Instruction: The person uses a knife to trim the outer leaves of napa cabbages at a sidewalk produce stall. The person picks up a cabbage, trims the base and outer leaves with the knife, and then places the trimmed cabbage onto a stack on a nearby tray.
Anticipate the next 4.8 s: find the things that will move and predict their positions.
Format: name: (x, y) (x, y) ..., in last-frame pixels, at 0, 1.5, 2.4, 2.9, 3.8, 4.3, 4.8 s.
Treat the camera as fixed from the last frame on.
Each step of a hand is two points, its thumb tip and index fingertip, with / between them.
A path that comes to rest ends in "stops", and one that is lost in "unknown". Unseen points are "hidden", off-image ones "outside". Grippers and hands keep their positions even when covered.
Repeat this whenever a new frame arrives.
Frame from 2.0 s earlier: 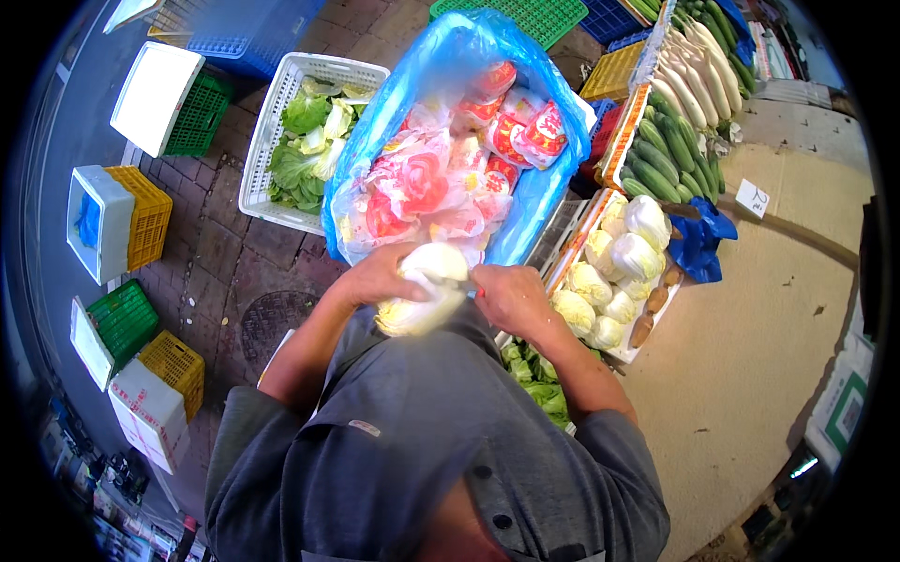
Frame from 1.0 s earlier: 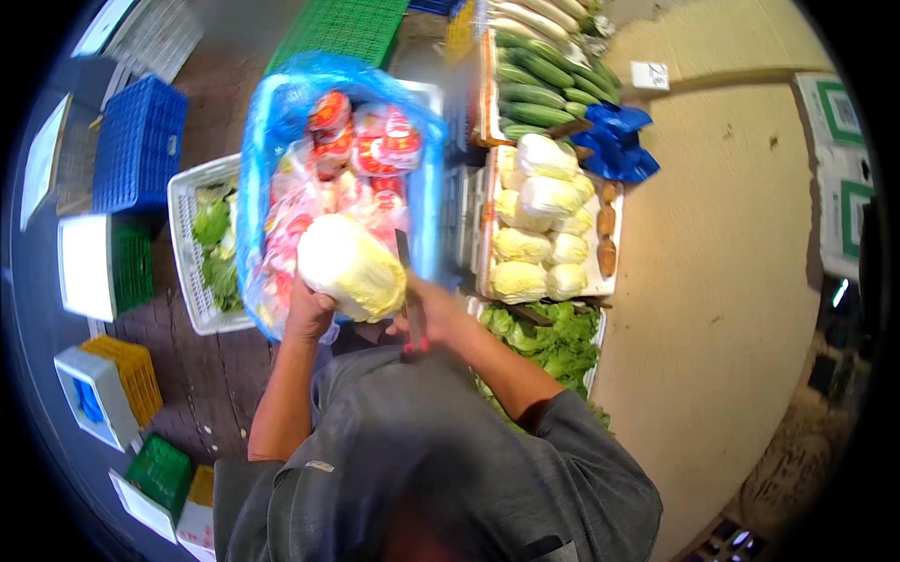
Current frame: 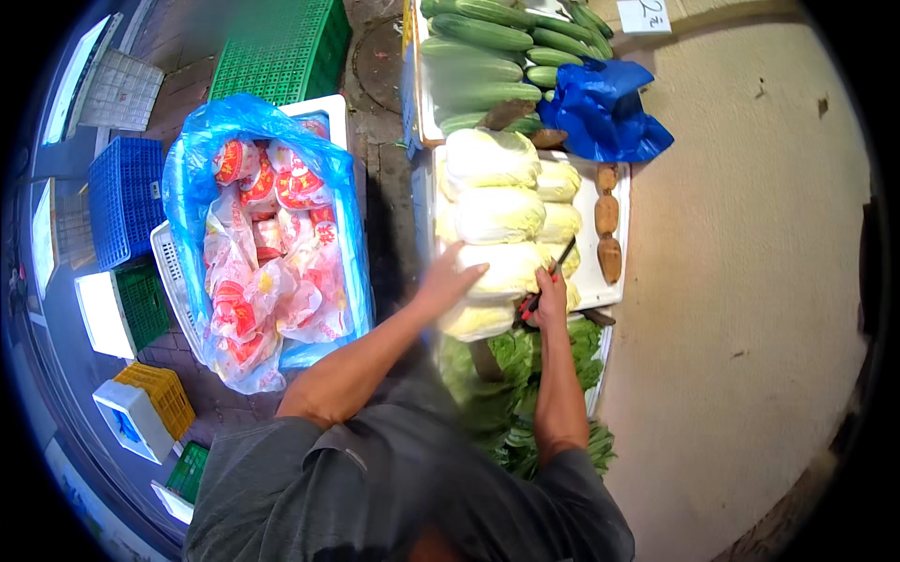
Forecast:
pale napa cabbage: (499, 270) (456, 268) stops
knife with red and black handle: (548, 281) (554, 307) (328, 254) (344, 276) (374, 316) (364, 349) (337, 283)
yellow-green napa cabbage: hidden hidden hidden hidden hidden (344, 310) (318, 318)
red-printed plastic wrapper: hidden hidden hidden hidden hidden (344, 310) (318, 318)
left hand: (485, 267)/(461, 245) (464, 279)/(440, 253) (271, 319)/(263, 312) (272, 294)/(250, 288) (340, 254)/(340, 250) (340, 299)/(338, 292) (315, 321)/(314, 315)
right hand: (538, 264)/(538, 261) (568, 270)/(573, 263) (300, 246)/(305, 229) (352, 218)/(355, 214) (359, 298)/(362, 303) (350, 326)/(352, 326) (321, 289)/(326, 290)

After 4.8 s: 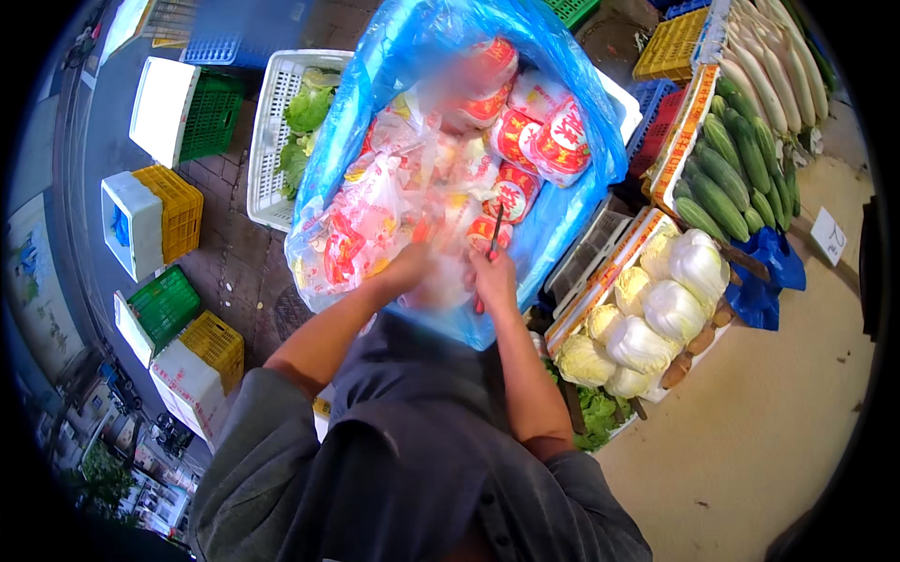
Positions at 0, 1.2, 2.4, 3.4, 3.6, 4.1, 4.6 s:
knife with red and black handle: (491, 253) (538, 229) (414, 179) (350, 301) (365, 302) (407, 305) (524, 493)
yellow-green napa cabbage: (443, 270) (494, 201) (342, 204) (316, 253) (311, 259) (337, 237) (349, 286)
red-printed plastic wrapper: (443, 270) (479, 203) (314, 260) (257, 323) (254, 327) (271, 315) (245, 444)
left hand: (435, 269)/(433, 259) (460, 258)/(451, 223) (284, 245)/(309, 202) (301, 258)/(330, 216) (298, 267)/(318, 221) (283, 229)/(324, 213) (264, 288)/(351, 232)
right hand: (473, 248)/(472, 250) (504, 221)/(537, 197) (373, 192)/(371, 155) (367, 327)/(329, 293) (360, 314)/(350, 298) (391, 312)/(391, 309) (604, 535)/(575, 512)

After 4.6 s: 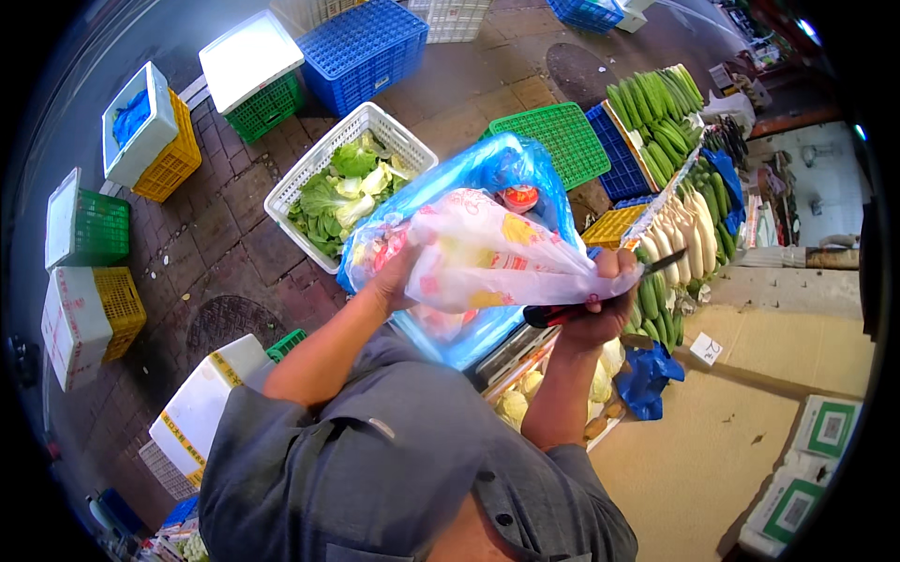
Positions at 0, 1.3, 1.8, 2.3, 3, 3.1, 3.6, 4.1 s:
knife with red and black handle: (605, 291) (546, 308) (502, 284) (515, 304) (535, 309) (531, 312) (490, 310) (494, 329)
yellow-green napa cabbage: (457, 260) (422, 275) (467, 273) (487, 279) (536, 270) (536, 271) (487, 254) (469, 231)
red-printed plastic wrapper: (499, 257) (455, 290) (446, 291) (447, 292) (434, 283) (428, 270) (411, 251) (411, 251)
left hand: (415, 230)/(458, 237) (413, 239)/(446, 255) (453, 273)/(456, 257) (418, 246)/(424, 248) (427, 294)/(416, 280) (434, 284)/(414, 259) (490, 305)/(471, 216) (450, 213)/(461, 197)
right hand: (635, 273)/(625, 273) (553, 287)/(557, 286) (480, 283)/(490, 261) (517, 290)/(509, 272) (564, 286)/(551, 277) (565, 284)/(548, 272) (520, 269)/(493, 254) (507, 308)/(478, 307)

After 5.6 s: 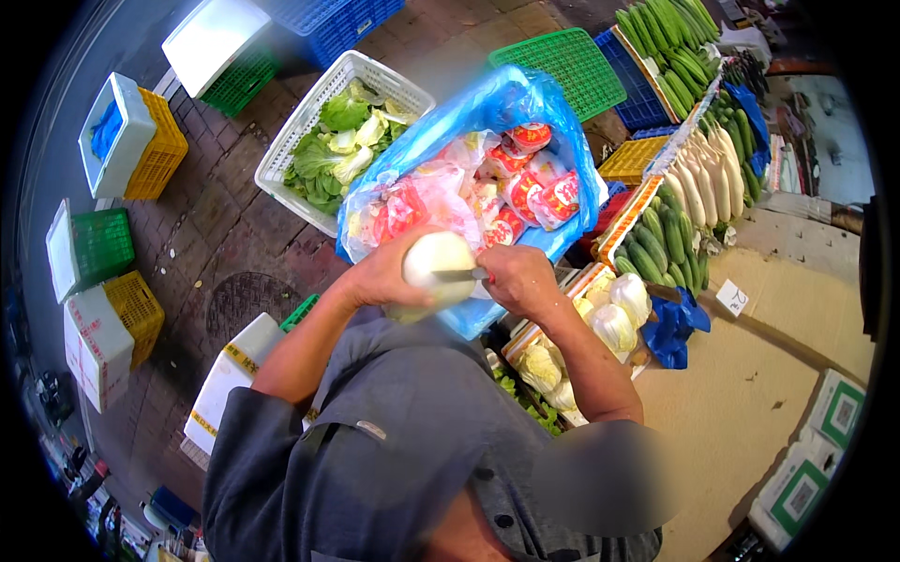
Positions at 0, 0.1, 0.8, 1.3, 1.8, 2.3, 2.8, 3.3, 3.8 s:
knife with red and black handle: (475, 274) (474, 272) (465, 265) (484, 255) (479, 253) (482, 264) (449, 264) (480, 266) (447, 196)
yellow-green napa cabbage: (435, 273) (435, 270) (429, 275) (425, 278) (425, 278) (388, 253) (402, 232) (430, 253) (405, 167)
pale outer cabbage leaf: hidden hidden hidden (397, 318) (393, 314) (338, 260) (372, 246) (357, 253) hidden
left hand: (436, 304)/(448, 234) (434, 305)/(444, 232) (432, 307)/(436, 238) (427, 309)/(430, 240) (427, 309)/(428, 241) (343, 210)/(401, 194) (367, 200)/(389, 173) (378, 218)/(386, 201) (319, 111)/(314, 110)
right hand: (492, 276)/(490, 270) (489, 274)/(487, 269) (474, 268)/(477, 266) (492, 265)/(493, 262) (487, 264)/(486, 261) (463, 265)/(453, 258) (423, 275)/(432, 237) (468, 284)/(454, 242) (433, 209)/(428, 176)

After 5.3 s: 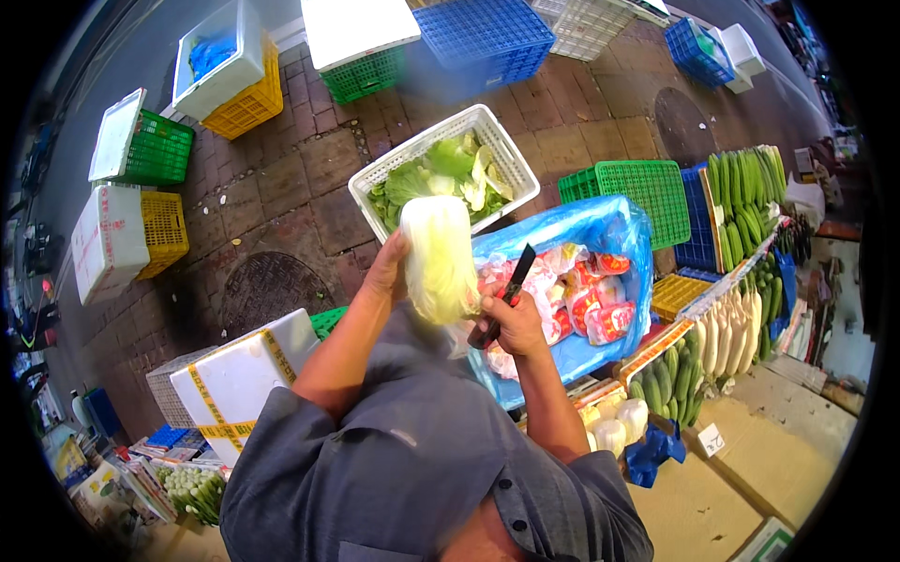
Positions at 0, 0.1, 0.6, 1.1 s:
knife with red and black handle: (503, 295) (507, 294) (498, 280) (522, 282)
yellow-green napa cabbage: (440, 260) (441, 260) (443, 256) (408, 280)
crinkled yellow cabbage leaf: (461, 302) (462, 303) (466, 296) (488, 304)
left hand: (403, 239)/(433, 224) (406, 238)/(434, 223) (435, 271)/(428, 205) (396, 275)/(434, 235)
right hand: (484, 299)/(483, 303) (487, 298)/(484, 298) (469, 283)/(475, 284) (510, 289)/(496, 281)

